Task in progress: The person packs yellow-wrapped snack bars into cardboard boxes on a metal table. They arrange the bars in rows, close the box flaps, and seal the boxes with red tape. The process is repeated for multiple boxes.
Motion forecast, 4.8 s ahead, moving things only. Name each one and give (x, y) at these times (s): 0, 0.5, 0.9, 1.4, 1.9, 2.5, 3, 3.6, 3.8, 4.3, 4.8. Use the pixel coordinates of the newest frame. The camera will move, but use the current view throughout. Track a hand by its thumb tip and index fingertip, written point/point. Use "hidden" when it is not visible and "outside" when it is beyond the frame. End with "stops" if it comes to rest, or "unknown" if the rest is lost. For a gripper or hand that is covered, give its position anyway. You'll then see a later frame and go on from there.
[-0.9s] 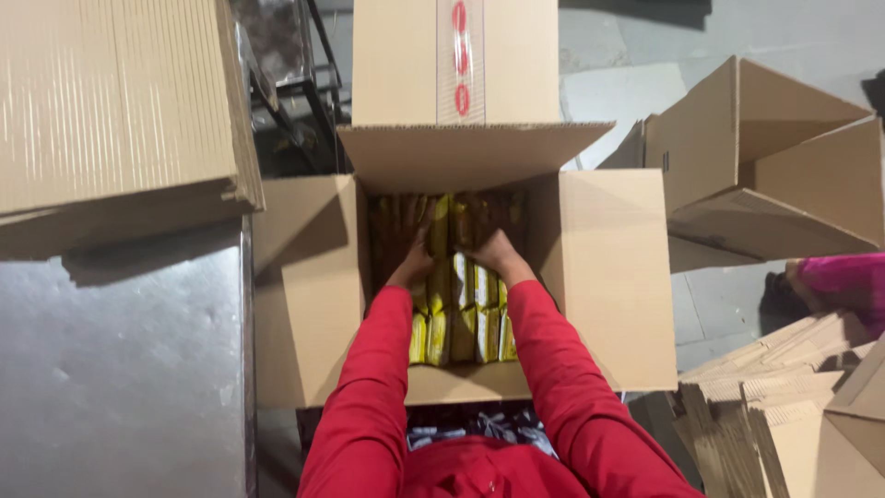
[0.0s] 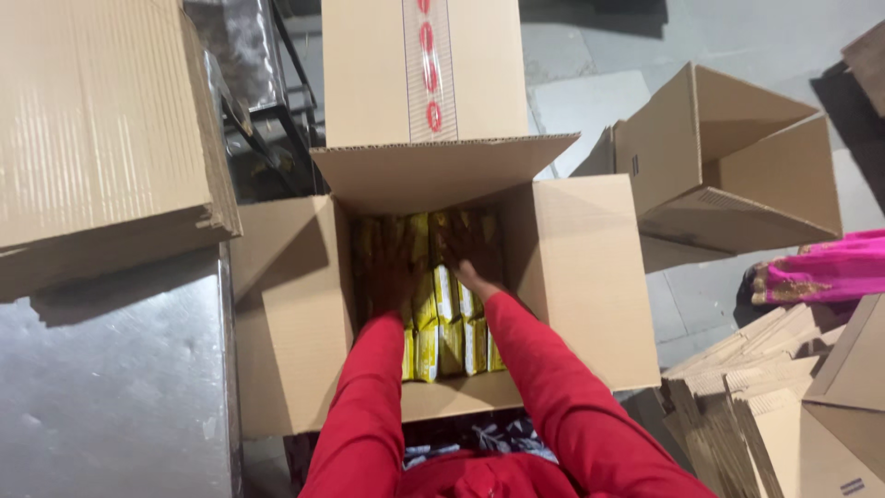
flat cardboard divider sheet: (90, 118) (90, 118) (90, 118) (52, 134) (231, 254) (534, 324) (490, 296) (443, 295) (416, 295) (445, 290) (436, 282)
left hand: (426, 262)/(411, 229) (426, 260)/(402, 229) (409, 241)/(395, 216) (162, 240)/(141, 209) (260, 402)/(264, 374) (447, 409)/(465, 405) (373, 367)/(375, 336) (357, 364)/(355, 339) (367, 370)/(366, 344) (353, 358)/(352, 337) (283, 350)/(281, 331)
right hand: (440, 252)/(438, 225) (449, 249)/(465, 217) (454, 258)/(472, 235) (481, 381)/(478, 370) (512, 352)/(498, 320) (697, 384)/(627, 352) (529, 406)/(537, 369) (418, 396)/(378, 340) (401, 377)/(379, 317) (412, 309)/(393, 255) (413, 320)/(411, 291)

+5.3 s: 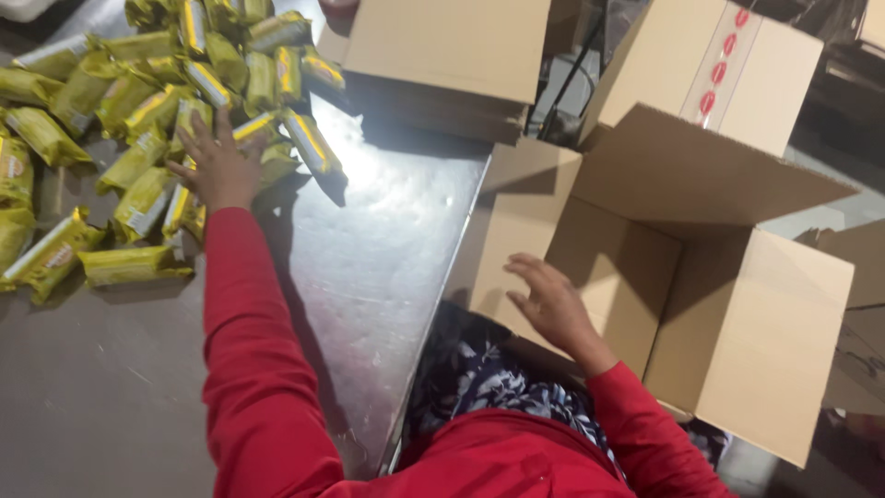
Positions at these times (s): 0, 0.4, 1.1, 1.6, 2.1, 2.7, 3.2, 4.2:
yellow-wrapped snack bar: (310, 141) (391, 167) (398, 240) (406, 239) (409, 239) (409, 239) (409, 241) (395, 247)
yellow-wrapped snack bar: (249, 134) (344, 206) (375, 256) (376, 254) (377, 253) (377, 253) (377, 252) (362, 262)
yellow-wrapped snack bar: (265, 169) (339, 229) (348, 272) (346, 265) (347, 270) (347, 270) (349, 270) (332, 279)
yellow-wrapped snack bar: (184, 205) (247, 210) (265, 235) (310, 271) (293, 296) (293, 296) (316, 293) (301, 299)
yellow-wrapped snack bar: (133, 264) (133, 264) (133, 264) (133, 264) (186, 262) (267, 287) (286, 289) (270, 303)
yellow-wrapped snack bar: (144, 203) (144, 203) (144, 203) (144, 203) (144, 203) (158, 208) (244, 295) (227, 318)
left hand: (267, 134)/(226, 108) (355, 222)/(334, 192) (343, 235)/(332, 196) (343, 285)/(311, 249) (239, 271)/(229, 251) (200, 219)/(173, 186) (310, 326)/(270, 268) (316, 352)/(284, 263)
right hand: (511, 293)/(511, 266) (416, 239)/(419, 197) (383, 307)/(366, 263) (365, 318)/(351, 263) (371, 318)/(354, 269) (373, 319)/(356, 268) (369, 322)/(354, 263) (372, 326)/(325, 238)

